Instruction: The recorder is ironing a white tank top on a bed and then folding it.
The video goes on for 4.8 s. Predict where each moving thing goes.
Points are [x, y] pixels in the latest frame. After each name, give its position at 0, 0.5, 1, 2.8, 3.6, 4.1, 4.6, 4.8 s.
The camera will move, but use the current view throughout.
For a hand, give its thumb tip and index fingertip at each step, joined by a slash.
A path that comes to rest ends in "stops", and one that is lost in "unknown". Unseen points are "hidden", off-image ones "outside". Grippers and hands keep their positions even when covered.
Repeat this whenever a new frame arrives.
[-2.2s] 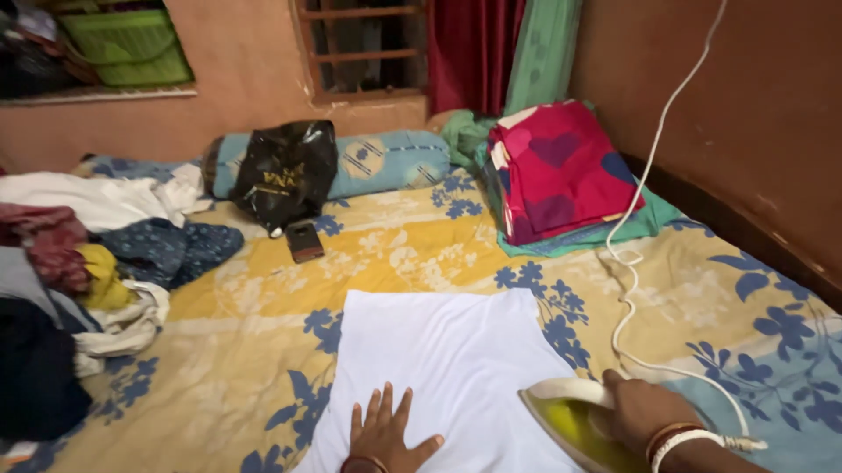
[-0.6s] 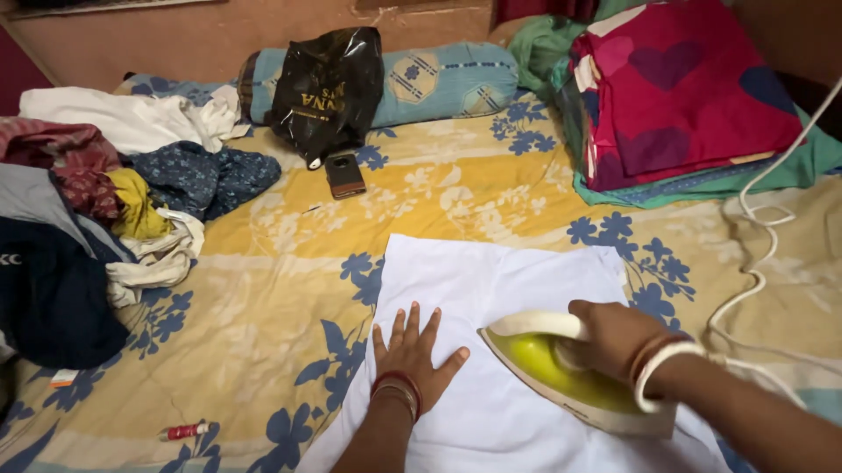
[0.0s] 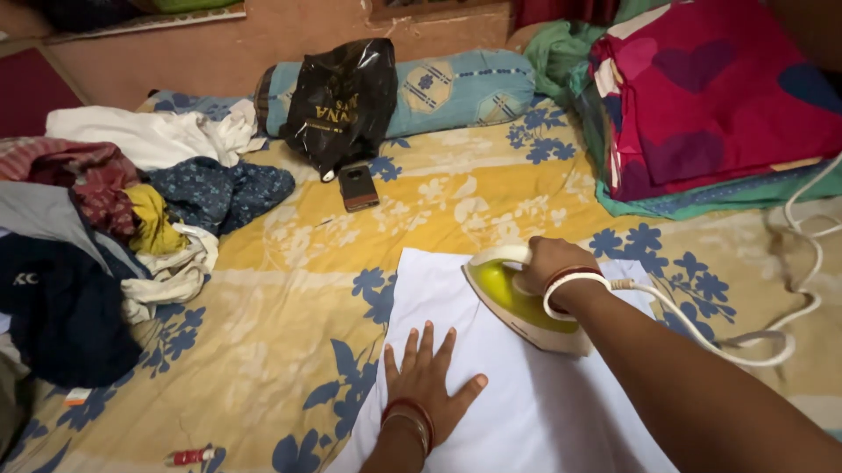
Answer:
white and green electric iron: [521, 301] [562, 404] [562, 436] hidden [531, 318] [485, 293] [558, 394] [573, 338]
left hand: [484, 382]/[448, 329] [462, 368]/[440, 329] [465, 372]/[444, 335] [443, 350]/[437, 324] [473, 358]/[445, 319] [486, 375]/[438, 325] [474, 365]/[432, 321] [491, 372]/[455, 331]
right hand: [522, 278]/[536, 257] [558, 380]/[556, 366] [591, 421]/[582, 397] unknown

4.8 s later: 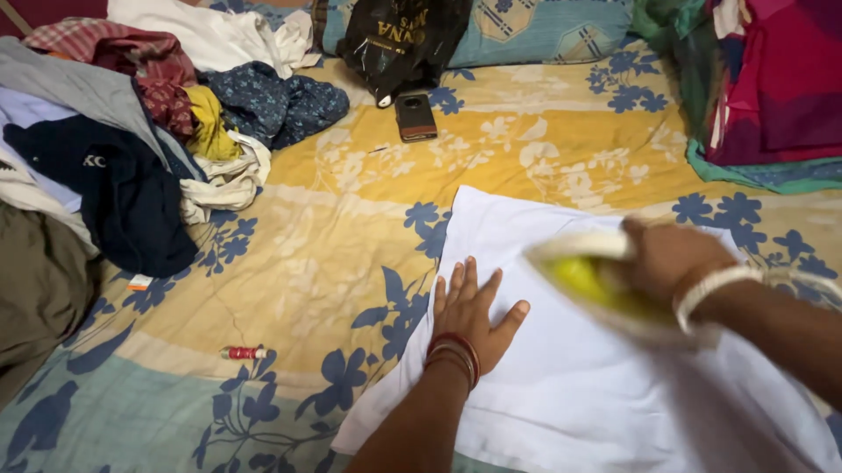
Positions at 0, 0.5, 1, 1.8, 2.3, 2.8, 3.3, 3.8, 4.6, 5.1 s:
white and green electric iron: [612, 285] [681, 310] [769, 261] [667, 407] [556, 405] [738, 329] outside [833, 275] stops
white tank top: [572, 342] [572, 342] [572, 342] [572, 342] [572, 342] [572, 342] [572, 342] [572, 342] [823, 282] hidden
left hand: [522, 305]/[490, 263] [531, 307]/[502, 270] [535, 302]/[503, 264] [501, 340]/[486, 294] [402, 288]/[414, 271] [576, 332]/[579, 309] [566, 337]/[560, 308] [554, 321]/[556, 298] [684, 131]/[636, 104] unknown
right hand: [606, 265]/[633, 242] [679, 279]/[713, 257] [763, 240]/[801, 239] [700, 402]/[707, 383] [564, 389]/[568, 363] [774, 330]/[804, 300] [785, 286]/[798, 269] [676, 230]/[700, 205] outside unknown

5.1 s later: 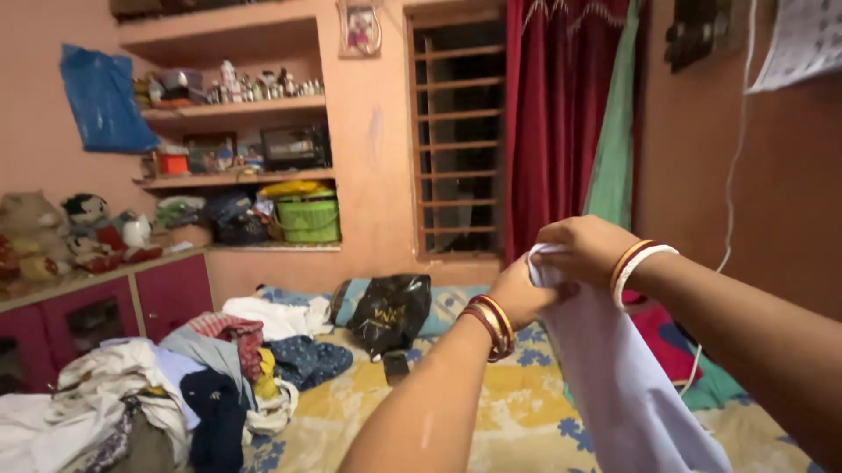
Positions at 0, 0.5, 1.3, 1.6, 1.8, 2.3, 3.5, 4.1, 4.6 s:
white tank top: [618, 374] [582, 361] [596, 207] [591, 244] [572, 254] [485, 259] [476, 325] [546, 356] [526, 354]
left hand: [567, 288]/[560, 260] [469, 340]/[466, 330] outside outside outside [468, 33]/[475, 68] [442, 119]/[452, 146] [445, 269]/[442, 271] [456, 234]/[454, 235]
right hand: [540, 258]/[543, 250] [678, 122]/[674, 110] outside [770, 41]/[756, 37] [619, 39]/[605, 47] [517, 219]/[547, 197] [522, 280]/[505, 289] [605, 243]/[637, 223] [603, 255]/[618, 220]

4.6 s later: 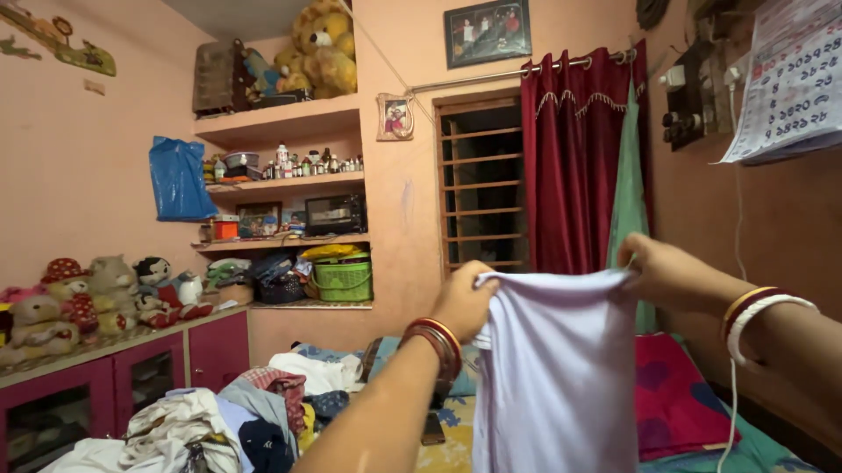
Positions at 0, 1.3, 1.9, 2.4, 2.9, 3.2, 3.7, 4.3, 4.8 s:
white tank top: [555, 374] [538, 419] [524, 358] outside outside outside stops
left hand: [497, 279]/[494, 280] [464, 360]/[471, 345] [475, 316]/[476, 314] unknown
right hand: [612, 296]/[622, 269] [608, 344]/[607, 342] [592, 311]/[588, 308] outside outside outside outside outside [490, 472]/outside

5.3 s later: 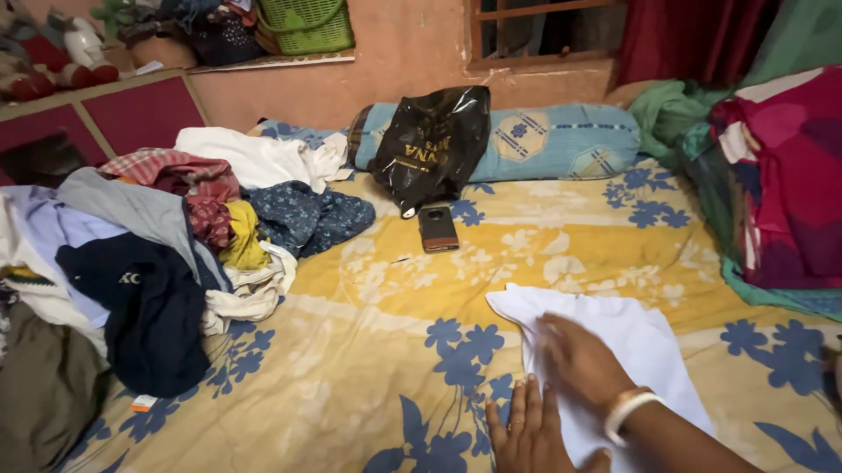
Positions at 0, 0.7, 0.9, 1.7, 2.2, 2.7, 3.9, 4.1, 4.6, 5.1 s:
white and green electric iron: [834, 374] [834, 374] [834, 374] outside outside [612, 378] [581, 408] [592, 432] outside outside
left hand: [603, 457]/[539, 389] [612, 459]/[549, 390] [611, 463]/[557, 393] outside/[530, 432] outside/[549, 435] outside/[534, 445] outside/[528, 442] outside/[521, 434] [518, 454]/[495, 416] outside/[595, 450]
right hand: [541, 346]/[537, 323] [628, 437]/[645, 376] [622, 423]/[652, 372] [839, 413]/[834, 399] [715, 448]/[755, 422] [592, 342]/[627, 332] [563, 376]/[591, 357] [571, 400]/[594, 383] outside [684, 448]/[709, 429]

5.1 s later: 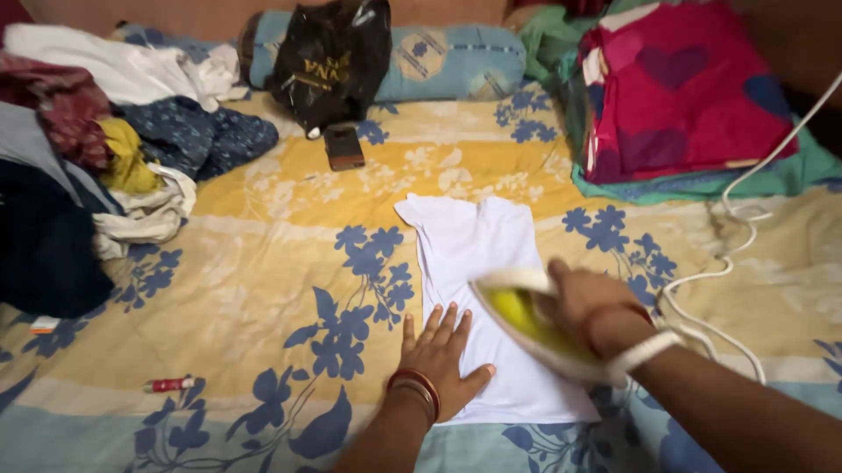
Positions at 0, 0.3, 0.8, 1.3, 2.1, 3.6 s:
white and green electric iron: [539, 322] [514, 254] [521, 285] [527, 271] [511, 315] [572, 333]
left hand: [490, 373]/[464, 315] [487, 386]/[455, 318] [499, 379]/[455, 311] [493, 370]/[455, 307] [497, 361]/[443, 294] [487, 338]/[466, 298]
right hand: [536, 298]/[557, 282] [508, 226]/[532, 215] [506, 259]/[529, 248] [522, 242]/[547, 231] [499, 287]/[520, 277] [567, 302]/[583, 282]

